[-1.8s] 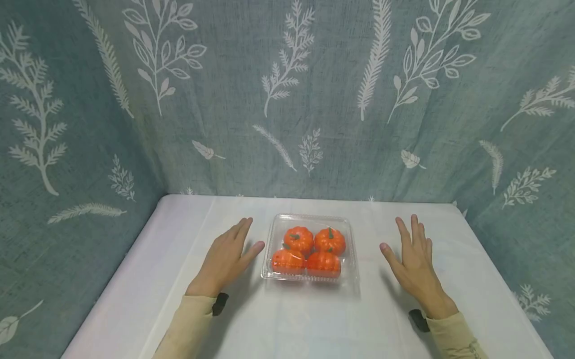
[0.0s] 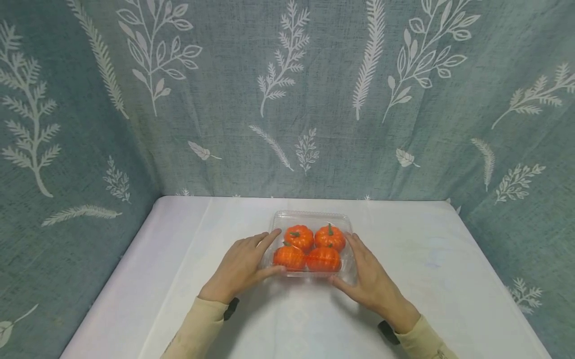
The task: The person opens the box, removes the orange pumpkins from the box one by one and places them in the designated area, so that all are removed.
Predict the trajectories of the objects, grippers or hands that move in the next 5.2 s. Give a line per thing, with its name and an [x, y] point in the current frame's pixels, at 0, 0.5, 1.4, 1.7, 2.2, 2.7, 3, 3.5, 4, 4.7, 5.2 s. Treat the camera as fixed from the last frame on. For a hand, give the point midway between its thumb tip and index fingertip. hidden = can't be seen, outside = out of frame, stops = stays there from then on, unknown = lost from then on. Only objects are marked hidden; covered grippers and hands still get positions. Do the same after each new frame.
clear plastic box lid: [312, 241] [312, 241] [312, 240] [313, 239] [314, 228] [314, 217] [313, 211] [314, 204] [315, 197] [314, 183] [313, 179]
left hand: [275, 249] [275, 248] [273, 247] [268, 245] [268, 236] [266, 221] [264, 216] [265, 211] [267, 207] [268, 198] [268, 194]
right hand: [329, 255] [333, 255] [341, 251] [344, 251] [347, 241] [347, 228] [347, 223] [345, 216] [345, 211] [343, 204] [342, 203]

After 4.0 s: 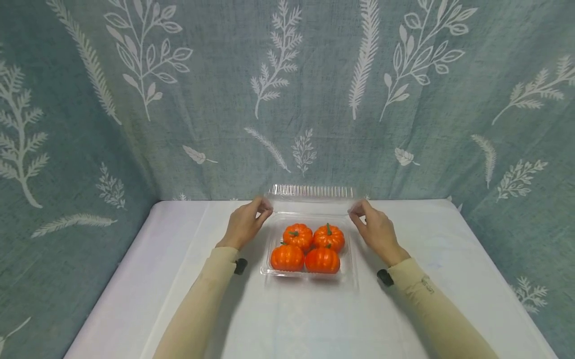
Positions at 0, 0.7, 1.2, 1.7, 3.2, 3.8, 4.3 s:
clear plastic box lid: [312, 198] [310, 185] stops
left hand: [263, 210] [265, 201] [265, 197] [266, 198] [274, 248] [275, 251] unknown
right hand: [343, 213] [341, 205] [340, 204] [340, 203] [356, 217] [331, 230] [316, 243]

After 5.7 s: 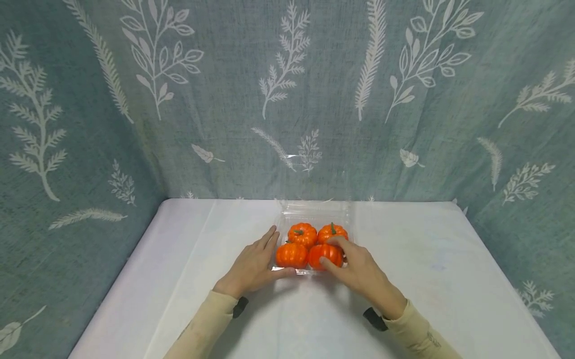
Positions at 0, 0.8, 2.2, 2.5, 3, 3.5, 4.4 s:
small orange pumpkin: [325, 257] [326, 259] [378, 225] [381, 225] [381, 226] [383, 233] [382, 233]
right hand: [316, 252] [316, 261] [369, 229] [371, 229] [371, 229] [372, 237] [373, 236]

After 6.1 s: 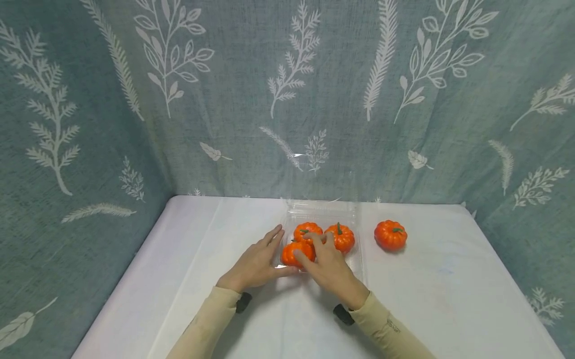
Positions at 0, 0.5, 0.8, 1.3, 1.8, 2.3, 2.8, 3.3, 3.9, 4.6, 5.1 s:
small orange pumpkin: [298, 254] [298, 254] [298, 254] [298, 252] [312, 240] [347, 235] [368, 235] [381, 236] [393, 241] [401, 259] [400, 264]
right hand: [292, 244] [287, 246] [288, 246] [288, 246] [304, 242] [336, 237] [356, 239] [369, 241] [379, 246] [387, 262] [386, 267]

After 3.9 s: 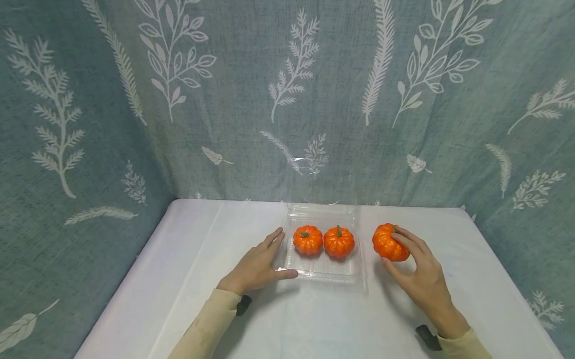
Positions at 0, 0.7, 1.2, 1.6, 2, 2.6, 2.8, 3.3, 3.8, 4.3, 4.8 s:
small orange pumpkin: [392, 242] [400, 260] stops
right hand: [378, 248] [387, 264] [386, 269] [390, 272] [389, 271] [392, 268] [393, 263] [393, 250] [372, 240] [354, 236] [336, 233]

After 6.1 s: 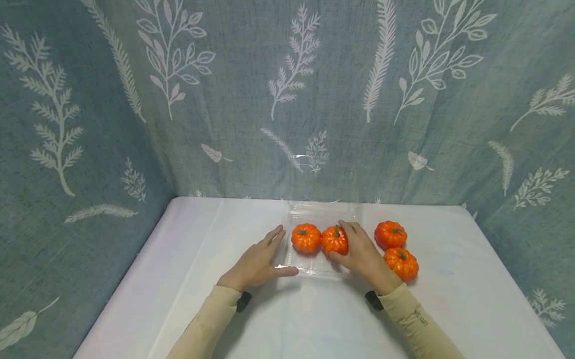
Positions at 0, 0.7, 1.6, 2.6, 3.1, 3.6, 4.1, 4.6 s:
small orange pumpkin: [336, 240] [338, 239] [367, 233] [414, 239] [426, 244] [433, 251] [435, 257] [437, 262]
right hand: [327, 237] [327, 238] [360, 236] [405, 240] [417, 243] [425, 249] [427, 255] [428, 260]

